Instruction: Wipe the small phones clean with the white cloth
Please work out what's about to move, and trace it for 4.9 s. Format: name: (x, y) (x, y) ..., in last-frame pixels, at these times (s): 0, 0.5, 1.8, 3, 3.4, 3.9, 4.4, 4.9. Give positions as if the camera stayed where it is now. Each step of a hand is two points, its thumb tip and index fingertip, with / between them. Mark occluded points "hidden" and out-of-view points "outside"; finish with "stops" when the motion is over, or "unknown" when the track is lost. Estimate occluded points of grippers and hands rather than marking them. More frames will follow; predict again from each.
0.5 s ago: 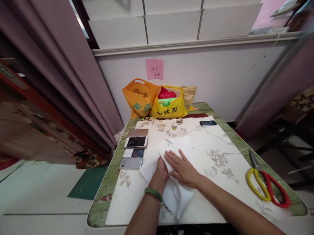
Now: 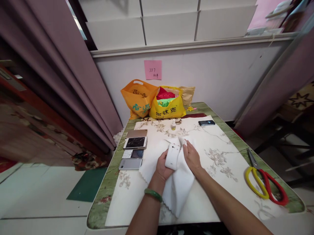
small white smartphone: (172, 157) (169, 160) hidden (180, 153) (182, 149) (168, 156) (173, 164) (177, 161)
right hand: (185, 146)/(184, 140) (174, 159)/(172, 146) (176, 165)/(169, 154) (190, 148)/(186, 147) (193, 146)/(191, 144) (201, 146)/(193, 147) (179, 164)/(175, 149) (188, 150)/(180, 150)

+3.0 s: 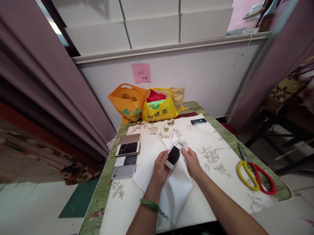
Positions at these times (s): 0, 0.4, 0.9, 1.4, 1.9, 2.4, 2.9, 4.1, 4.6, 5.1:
white cloth: (172, 181) (173, 180) (172, 180) (168, 183) (170, 184) (171, 184) (172, 184) (164, 183) (173, 184) (172, 182)
small white smartphone: (173, 155) (175, 151) (162, 159) (167, 168) (170, 164) (167, 162) (163, 154) hidden (169, 162) hidden
left hand: (168, 154)/(169, 152) (176, 160)/(174, 153) (157, 151)/(163, 153) (166, 154)/(168, 154) (171, 154)/(174, 156) (166, 152)/(167, 155) (160, 150)/(164, 149) unknown
right hand: (183, 149)/(179, 148) (186, 147)/(184, 145) (193, 147)/(186, 147) (171, 168)/(167, 152) (180, 152)/(173, 153) (173, 161)/(169, 158) (171, 161)/(169, 161) (162, 174)/(157, 160) (183, 153)/(180, 146) (176, 163)/(171, 154)

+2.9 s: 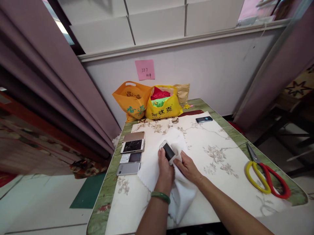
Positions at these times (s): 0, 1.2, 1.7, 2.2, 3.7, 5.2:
white cloth: (177, 183) (169, 181) (178, 182) (177, 180) (176, 182) hidden
small white smartphone: (168, 152) hidden (173, 160) hidden hidden (176, 150)
right hand: (176, 160)/(174, 159) (167, 172)/(161, 158) (189, 151)/(185, 144) (181, 162)/(176, 152) (172, 164)/(168, 149) unknown

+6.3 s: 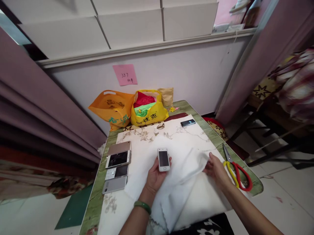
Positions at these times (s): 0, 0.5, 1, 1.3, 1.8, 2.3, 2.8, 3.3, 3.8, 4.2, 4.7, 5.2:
white cloth: (173, 183) (170, 178) (165, 180) (166, 179) (160, 188) (159, 186) (160, 187) (160, 187) (159, 189) (159, 183) (159, 186) (159, 189)
small white smartphone: (163, 159) (151, 155) (143, 152) (160, 157) (163, 160) hidden hidden hidden hidden (162, 160) hidden hidden
left hand: (159, 160)/(161, 154) (152, 150)/(144, 148) (145, 150)/(137, 147) (158, 154)/(161, 152) (159, 157)/(164, 154) (153, 156)/(161, 153) (153, 156)/(163, 153) (153, 157)/(163, 153) (154, 157)/(164, 154) (159, 156)/(167, 154) (159, 158)/(163, 156) unknown
right hand: (207, 155)/(206, 155) (205, 162)/(204, 162) (198, 157)/(199, 161) (193, 162)/(199, 161) (173, 159)/(171, 154) (163, 170)/(159, 155) (165, 166)/(162, 152) (165, 164)/(161, 153) (165, 165)/(161, 154) (172, 154)/(172, 150) (165, 167)/(162, 164) (162, 169)/(160, 170)

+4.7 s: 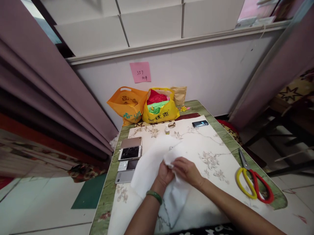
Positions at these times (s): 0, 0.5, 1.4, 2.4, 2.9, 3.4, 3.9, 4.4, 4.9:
small white smartphone: hidden hidden (170, 161) (171, 156) (172, 160) (173, 164) (172, 154) (172, 162) hidden
right hand: (177, 164)/(174, 162) (174, 167)/(171, 167) (180, 163)/(177, 159) (179, 160)/(180, 160) (176, 168)/(172, 165) (183, 145)/(182, 145) (175, 168)/(172, 166) (177, 153)/(176, 152) (177, 146)/(177, 145)

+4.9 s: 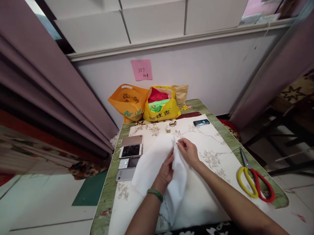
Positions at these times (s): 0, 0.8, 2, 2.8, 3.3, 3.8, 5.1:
small white smartphone: hidden hidden (177, 163) (174, 151) (175, 155) (172, 157) (173, 154)
left hand: (174, 156)/(175, 149) (169, 159)/(170, 152) (174, 155)/(179, 155) (170, 153)/(178, 154) (171, 152)/(178, 150) (171, 152)/(177, 149) (168, 151)/(174, 148)
right hand: (178, 144)/(178, 143) (177, 169)/(172, 170) (180, 149)/(178, 145) (176, 173)/(169, 164) (178, 166)/(174, 153) (173, 156)/(171, 145) (204, 157)/(203, 157)

